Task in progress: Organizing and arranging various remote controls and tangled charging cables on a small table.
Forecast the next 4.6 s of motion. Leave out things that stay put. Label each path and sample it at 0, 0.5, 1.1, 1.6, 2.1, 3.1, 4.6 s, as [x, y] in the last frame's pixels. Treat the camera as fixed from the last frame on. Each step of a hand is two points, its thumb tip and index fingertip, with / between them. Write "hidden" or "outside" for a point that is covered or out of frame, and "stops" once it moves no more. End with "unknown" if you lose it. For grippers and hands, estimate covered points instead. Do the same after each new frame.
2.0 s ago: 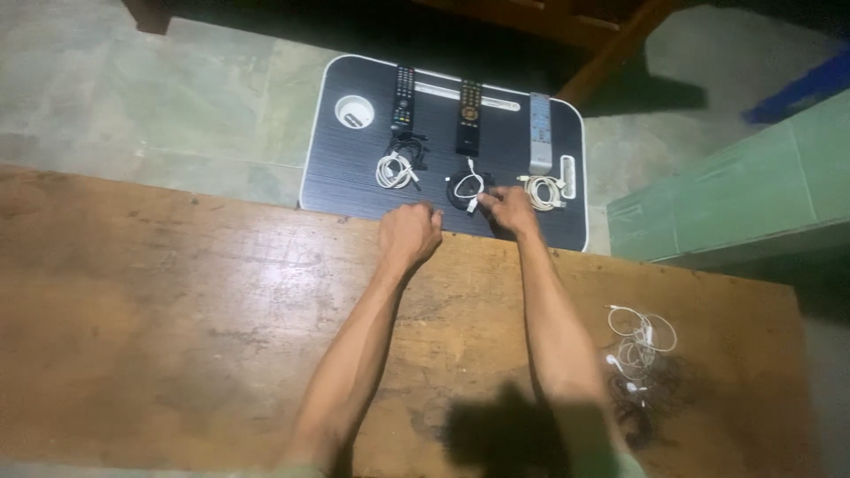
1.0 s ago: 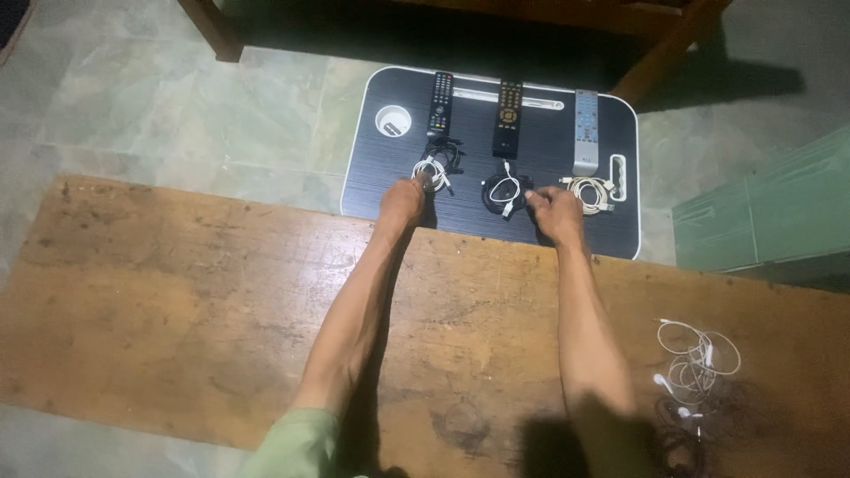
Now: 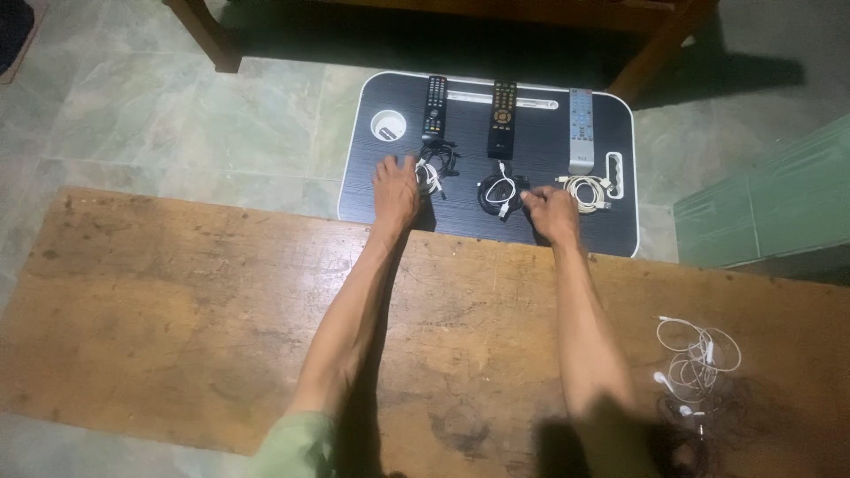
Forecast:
left hand: [410, 178]/[413, 156] [433, 177]/[433, 164] [422, 174]/[425, 165] [413, 178]/[409, 149] [403, 183]/[394, 176] [402, 176]/[393, 179] [431, 185]/[428, 187]

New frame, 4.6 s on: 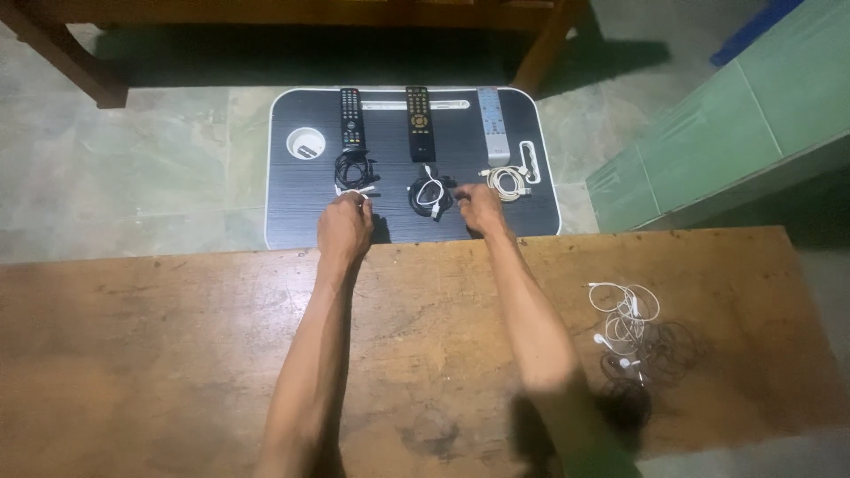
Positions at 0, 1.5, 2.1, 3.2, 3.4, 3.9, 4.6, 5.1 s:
large coiled white cable: [356, 197] [359, 203] [362, 206] [363, 213] [366, 213] [359, 178] [356, 174] [356, 167]
small coiled white cable: [507, 182] [511, 184] [520, 185] [525, 185] [524, 184] [525, 181] stops
left hand: [367, 199]/[364, 202] [336, 198]/[337, 198] [356, 209]/[336, 207] [355, 204]/[336, 198] [356, 202]/[342, 203] [349, 174]/[341, 184] [346, 169]/[338, 184] [379, 181]/[376, 178]
right hand: [462, 202]/[454, 191] [522, 187]/[511, 180] [519, 186]/[511, 178] [517, 188]/[507, 182] [515, 188]/[507, 181] [512, 188]/[506, 182] [513, 187]/[504, 180] [505, 185]/[496, 180]

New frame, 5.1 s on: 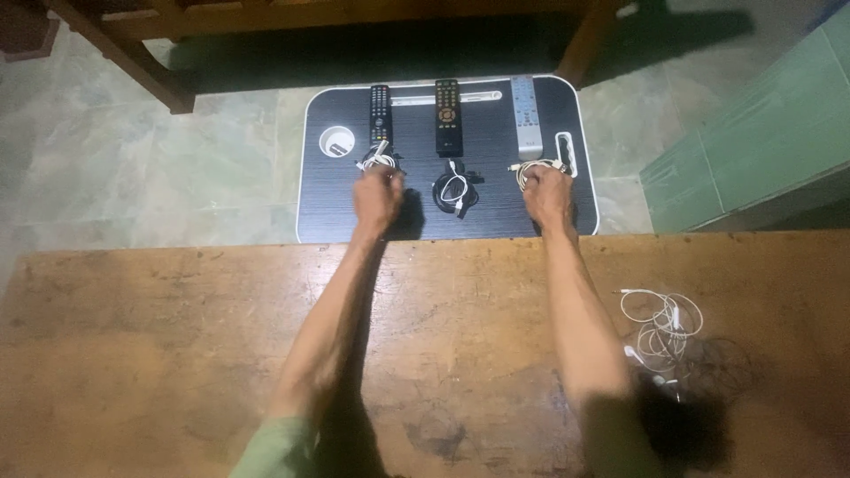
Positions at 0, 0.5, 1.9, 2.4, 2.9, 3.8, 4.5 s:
short looped white cable: [454, 189] [453, 186] [446, 170] [440, 171] stops
coiled black cable: [453, 193] [457, 192] [456, 177] [450, 178] stops
left hand: [398, 177]/[396, 174] [441, 189]/[429, 184] [438, 174]/[433, 177] [434, 171]/[425, 185] [408, 172]/[405, 168] [399, 197]/[392, 212] [403, 217]/[387, 226]
right hand: [533, 181]/[524, 176] [532, 178]/[522, 170] [526, 180]/[519, 173] [540, 174]/[535, 164] [554, 173]/[553, 164] [535, 177]/[528, 165] [501, 202]/[499, 200]

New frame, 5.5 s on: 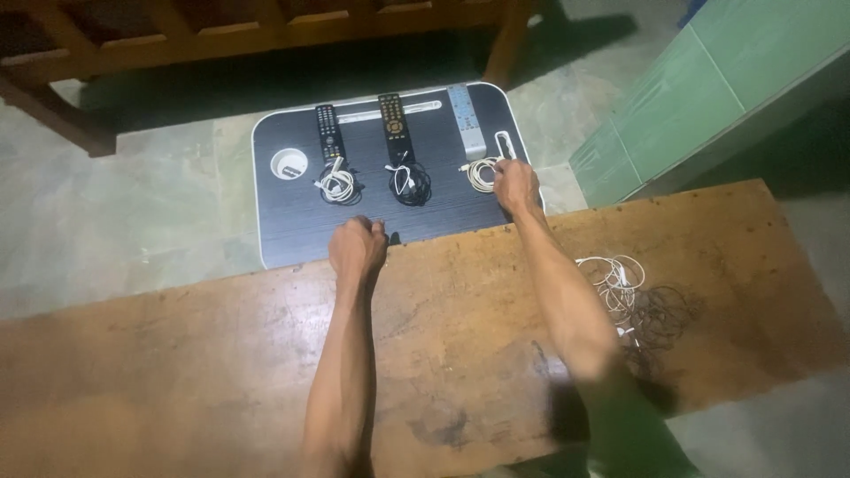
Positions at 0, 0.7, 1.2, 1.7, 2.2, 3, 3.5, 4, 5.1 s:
small coiled white cable: [487, 174] [484, 177] [487, 170] [481, 174] [481, 173] [486, 168] [481, 172] [493, 144] [404, 147]
left hand: [379, 220]/[371, 232] [381, 203]/[377, 205] [383, 204]/[378, 206] [385, 208]/[379, 211] [388, 218]/[380, 219] [387, 218]/[374, 219] [393, 219]/[382, 219] [448, 178]/[453, 173] [397, 157]/[399, 157]
right hand: [500, 173]/[495, 166] [486, 171]/[491, 166] [474, 190]/[483, 181] [474, 195]/[478, 186] [476, 193]/[485, 190] [477, 182]/[482, 181] [477, 176]/[479, 175] [487, 155]/[491, 150] [494, 174]/[506, 180]

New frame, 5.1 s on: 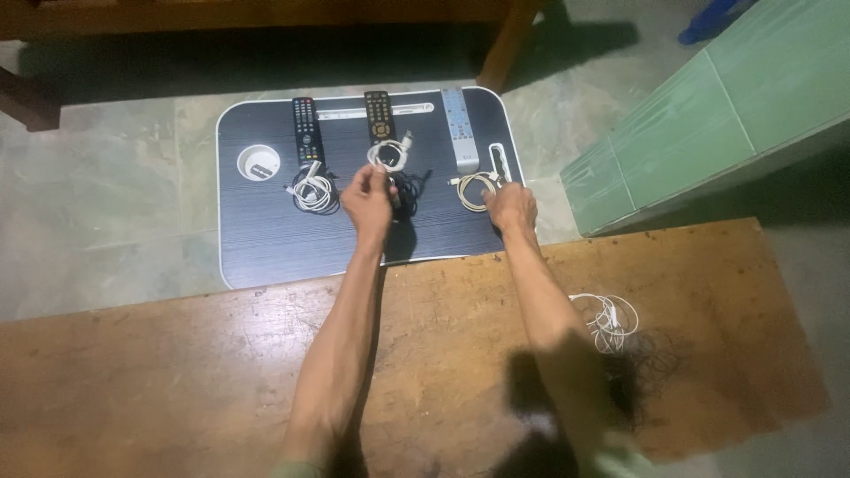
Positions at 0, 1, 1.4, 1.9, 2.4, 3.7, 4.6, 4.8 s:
small coiled white cable: [389, 155] [410, 175] [429, 185] [445, 197] [453, 196] [480, 186] stops
left hand: [380, 166]/[383, 164] [405, 181]/[403, 182] [419, 188]/[419, 185] [434, 200]/[436, 200] [431, 193]/[442, 196] [394, 171]/[400, 170] [360, 166]/[355, 167] [361, 166]/[355, 168]
right hand: [484, 190]/[497, 197] [497, 185]/[500, 187] [489, 192]/[498, 193] [454, 188]/[449, 189] [465, 186]/[460, 190] [495, 175]/[497, 181] stops

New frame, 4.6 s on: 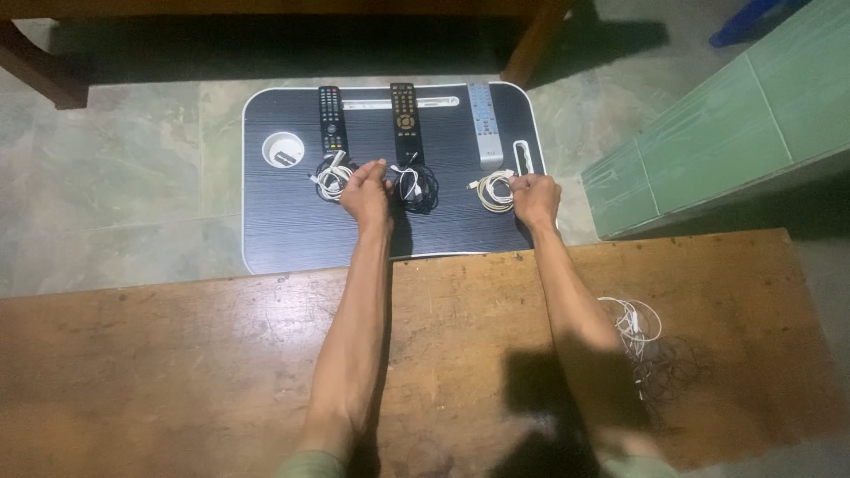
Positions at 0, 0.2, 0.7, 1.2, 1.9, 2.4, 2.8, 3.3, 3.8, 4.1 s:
short looped white cable: [408, 182] [408, 182] [408, 182] [404, 173] [402, 161] [414, 165] [403, 159] stops
left hand: [383, 161]/[378, 162] [384, 161]/[378, 163] [389, 169]/[380, 165] [415, 179]/[408, 181] [404, 173]/[402, 169] [400, 175]/[408, 167] [394, 173]/[399, 165] stops
right hand: [513, 177]/[515, 182] [511, 179]/[513, 182] [507, 184]/[512, 187] [508, 176]/[512, 180] [504, 171]/[509, 174] [438, 172]/[432, 175] [417, 177]/[411, 173] [418, 189]/[414, 188] [419, 191]/[417, 195] [423, 185]/[417, 188]

